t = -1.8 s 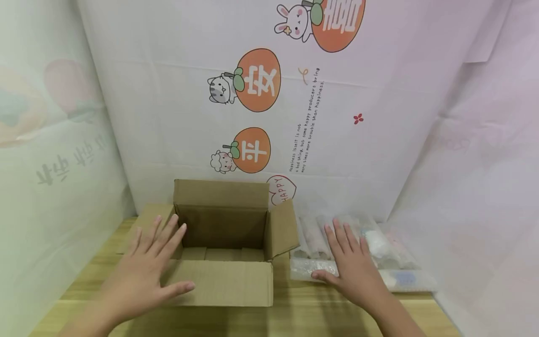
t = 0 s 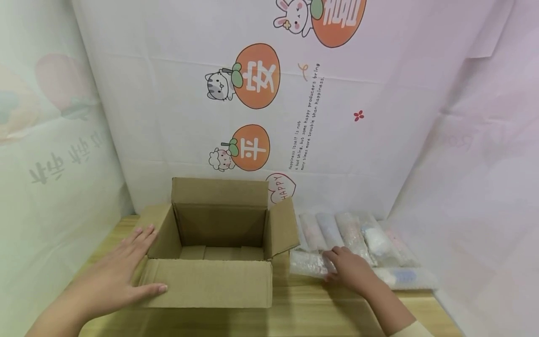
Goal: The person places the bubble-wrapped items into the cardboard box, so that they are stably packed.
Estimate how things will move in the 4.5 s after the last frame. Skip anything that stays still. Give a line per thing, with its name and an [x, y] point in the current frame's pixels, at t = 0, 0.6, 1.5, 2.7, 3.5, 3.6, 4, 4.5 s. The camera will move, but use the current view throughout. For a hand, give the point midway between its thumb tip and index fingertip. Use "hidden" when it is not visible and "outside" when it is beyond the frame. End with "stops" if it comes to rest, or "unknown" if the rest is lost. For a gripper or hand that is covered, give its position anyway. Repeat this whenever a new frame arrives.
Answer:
short clear bubble-wrapped bundle: [317, 265] [326, 232] [318, 193] [241, 204] [214, 229] [212, 233] [210, 242] [212, 247]
right hand: [330, 267] [343, 237] [336, 204] [266, 209] [238, 234] [236, 237] [232, 244] [232, 246]

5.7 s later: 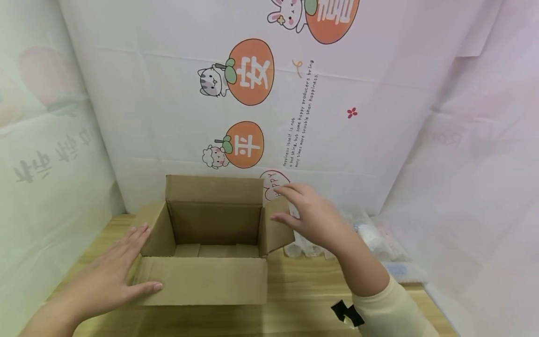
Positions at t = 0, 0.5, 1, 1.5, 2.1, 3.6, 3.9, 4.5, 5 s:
bubble-wrapped cream and blue item: [399, 272] [399, 272] [399, 272] [399, 272] [399, 272] [378, 266] [376, 261] [369, 240] [361, 223]
right hand: [278, 205] [328, 199] [357, 214] [375, 243] [389, 269] [392, 271] [392, 266] [382, 249] [374, 231]

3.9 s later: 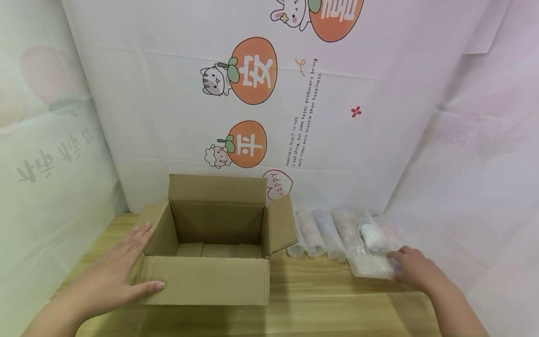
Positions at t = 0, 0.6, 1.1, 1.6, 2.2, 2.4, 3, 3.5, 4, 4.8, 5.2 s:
bubble-wrapped cream and blue item: [383, 267] [375, 245] [367, 228] [356, 217] [335, 203] [328, 200] [297, 197] [269, 200] [243, 205] [212, 223] [207, 234]
right hand: [396, 267] [386, 250] [378, 232] [369, 222] [351, 209] [343, 207] [314, 203] [289, 206] [263, 210] [231, 224] [225, 232]

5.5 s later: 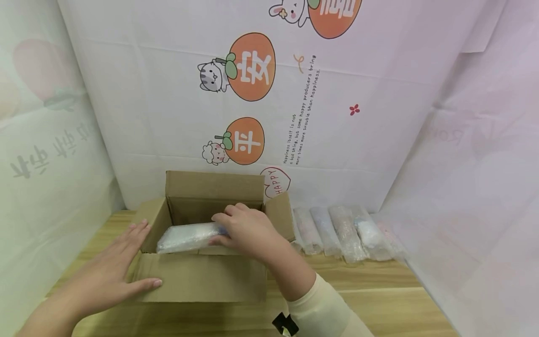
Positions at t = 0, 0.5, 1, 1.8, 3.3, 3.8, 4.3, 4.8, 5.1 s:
bubble-wrapped cream and blue item: [200, 236] [199, 241] [200, 244] [219, 246] stops
wide bubble-wrapped white and turquoise item: [369, 233] [369, 233] [369, 233] [369, 233] [369, 233] [369, 233] [376, 230] stops
right hand: [218, 233] [217, 242] [220, 245] [276, 196] [369, 213] [374, 228] [376, 235] [379, 236] [382, 234]

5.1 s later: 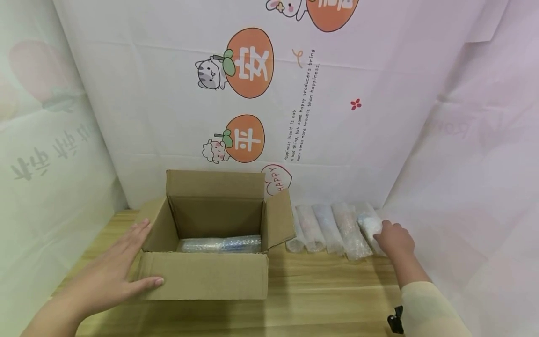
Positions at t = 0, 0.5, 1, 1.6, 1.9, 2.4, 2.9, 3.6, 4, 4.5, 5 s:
wide bubble-wrapped white and turquoise item: [372, 227] [379, 223] [373, 205] [347, 184] [333, 178] [308, 168] [275, 170] [238, 185] [225, 194] [216, 209] [214, 243]
right hand: [386, 232] [393, 226] [390, 211] [369, 194] [358, 188] [338, 177] [308, 178] [268, 186] [254, 194] [242, 205] [252, 198]

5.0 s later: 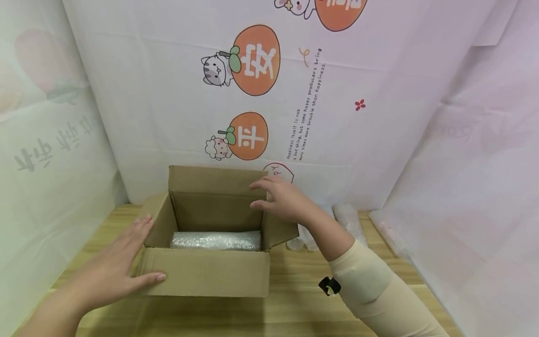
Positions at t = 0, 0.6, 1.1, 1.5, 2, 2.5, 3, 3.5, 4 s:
right hand: [256, 196] [289, 174] [324, 174] [347, 180] [369, 193] [383, 211] [395, 229] [396, 238] [402, 237]

